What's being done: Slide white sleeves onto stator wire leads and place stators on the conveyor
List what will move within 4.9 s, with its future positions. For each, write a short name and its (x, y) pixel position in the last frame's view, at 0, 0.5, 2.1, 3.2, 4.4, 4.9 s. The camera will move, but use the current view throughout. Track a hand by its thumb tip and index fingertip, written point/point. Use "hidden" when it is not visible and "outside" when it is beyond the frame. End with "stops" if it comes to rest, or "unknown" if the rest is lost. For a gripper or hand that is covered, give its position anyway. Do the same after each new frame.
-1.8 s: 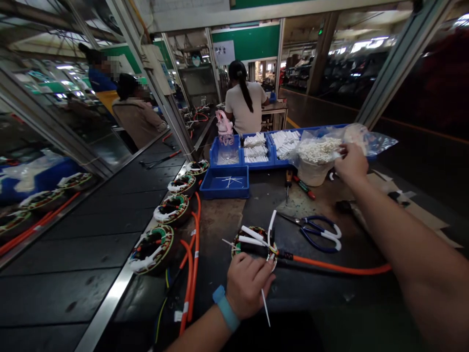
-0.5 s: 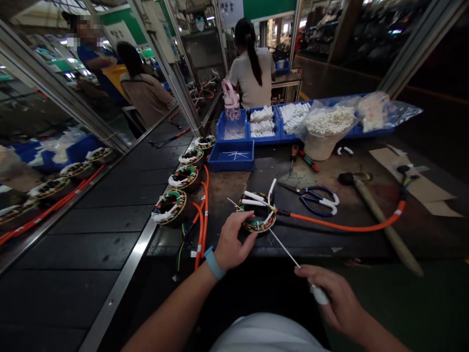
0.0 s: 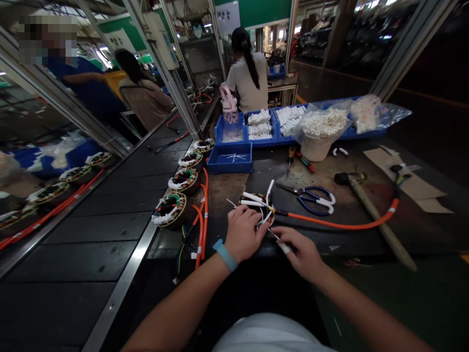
stator with orange cable: (255, 213) (255, 212) (254, 213) (248, 209) stops
white cable tie: (276, 236) (270, 229) (266, 219) (259, 185) (240, 186) (239, 186)
left hand: (267, 224)/(264, 219) (270, 221)/(271, 218) (267, 236)/(263, 225) (268, 229)/(253, 218) (243, 233)/(243, 223) (248, 219)/(247, 219)
right hand: (284, 248)/(279, 247) (270, 233)/(275, 227) (272, 227)/(269, 234) (343, 201)/(340, 191) (254, 230)/(244, 207) (249, 235)/(243, 208)

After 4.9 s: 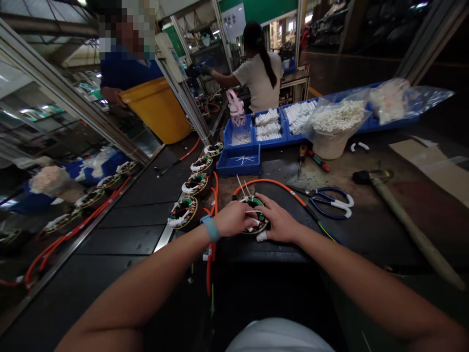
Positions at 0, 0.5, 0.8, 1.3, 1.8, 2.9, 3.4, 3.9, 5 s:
stator with orange cable: (253, 214) (250, 213) (251, 213) (250, 213) (251, 216) (243, 215) (242, 219) (247, 219) (248, 216)
white cable tie: (247, 189) (246, 188) (247, 188) (246, 189) (246, 189) (238, 193) (236, 193) (233, 201) (230, 201)
left hand: (256, 222)/(256, 222) (263, 221)/(262, 218) (259, 217)/(257, 216) (256, 222)/(256, 220) (252, 240)/(252, 220) (255, 238)/(251, 215) (226, 230)/(238, 221) (254, 239)/(247, 231) (255, 234)/(245, 227)
right hand: (258, 238)/(252, 211) (258, 238)/(251, 211) (258, 237)/(252, 213) (258, 237)/(254, 214) (259, 237)/(254, 215) (256, 223)/(254, 225) (260, 232)/(253, 222) (263, 219)/(259, 213) (261, 224)/(254, 223)

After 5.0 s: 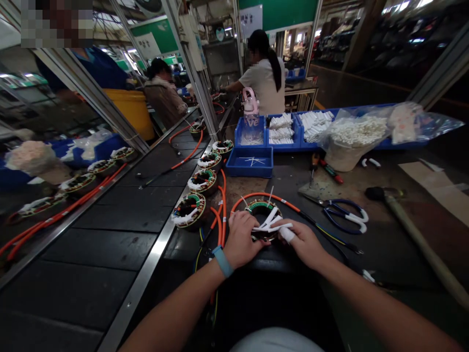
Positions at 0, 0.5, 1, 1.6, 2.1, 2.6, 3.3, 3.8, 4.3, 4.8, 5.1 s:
white insulating sleeve: hidden hidden hidden hidden (279, 169) (291, 248) (274, 237) (264, 230) (276, 232) (267, 234) (265, 237)
left hand: (270, 240)/(259, 232) (269, 240)/(268, 221) (264, 224)/(268, 225) (263, 226)/(268, 227) (271, 239)/(267, 225) (260, 232)/(264, 217) (259, 241)/(266, 214) (264, 236)/(267, 220) (264, 235)/(267, 221) (257, 232)/(263, 212) (258, 234)/(267, 221)
right hand: (279, 230)/(270, 229) (292, 201)/(281, 195) (272, 143)/(269, 137) (272, 143)/(270, 141) (287, 173)/(286, 168) (309, 261)/(299, 254) (271, 245)/(261, 241) (281, 244)/(273, 235) (291, 237)/(286, 234) (282, 245)/(275, 241) (280, 257)/(267, 243)

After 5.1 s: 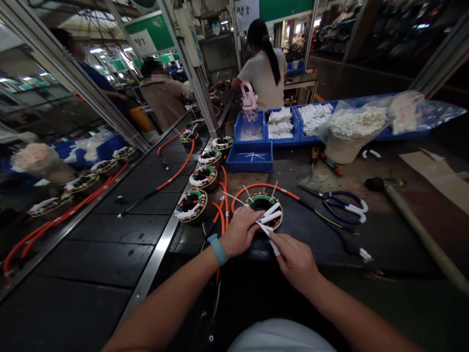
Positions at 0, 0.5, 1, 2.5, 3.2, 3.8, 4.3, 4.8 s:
white insulating sleeve: (265, 229) (271, 227) (273, 219) (276, 221) (276, 220) stops
left hand: (258, 226)/(268, 214) (265, 222)/(267, 208) (268, 220)/(271, 213) (281, 228)/(273, 222) (281, 227)/(272, 220) (280, 226)/(272, 215) (280, 227)/(274, 211) (274, 224)/(276, 212)
right hand: (281, 247)/(268, 234) (283, 232)/(280, 221) (283, 214)/(273, 211) (283, 213)/(277, 215) (281, 209)/(275, 214) (371, 139)/(372, 134) (375, 138)/(385, 129) (332, 291)/(321, 288)

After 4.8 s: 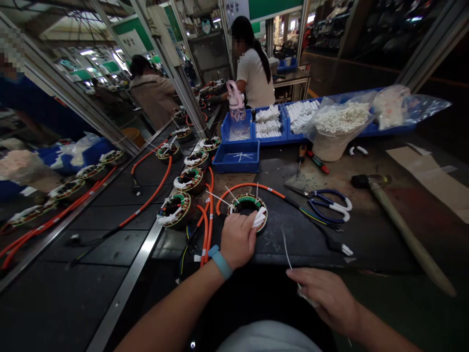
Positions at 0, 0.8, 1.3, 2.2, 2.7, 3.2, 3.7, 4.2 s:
white cable tie: (287, 250) (272, 246) (265, 225) (259, 218) (256, 222) (257, 193) (251, 189) (249, 189)
left hand: (255, 228)/(258, 214) (255, 227)/(257, 213) (254, 227)/(262, 218) (254, 228)/(255, 224) (264, 234)/(252, 228) (254, 235)/(253, 222) (263, 233)/(256, 220) (250, 233)/(256, 215)
right hand: (308, 296)/(296, 295) (296, 285)/(288, 285) (267, 232)/(271, 226) (255, 220)/(263, 224) (256, 221)/(257, 223) (254, 210)/(254, 211) (349, 139)/(347, 134) (321, 186)/(316, 178)

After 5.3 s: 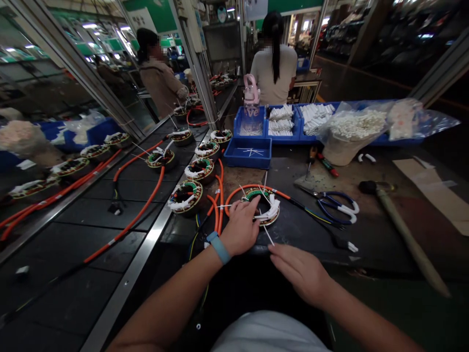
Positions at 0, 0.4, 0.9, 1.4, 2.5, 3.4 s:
white insulating sleeve: (272, 212) (272, 213) (272, 212) (272, 211) hidden (264, 219)
white cable tie: (268, 236) (263, 229) (264, 227) (264, 226) (265, 228) (257, 208)
left hand: (257, 222)/(261, 198) (258, 222)/(268, 217) (257, 222)/(269, 216) (257, 221)/(269, 215) (262, 230)/(263, 219) (266, 227)/(261, 221)
right hand: (287, 269)/(270, 262) (267, 235)/(274, 230) (265, 232)/(271, 227) (265, 232)/(270, 227) (271, 222)/(265, 216) (267, 205)/(265, 206)

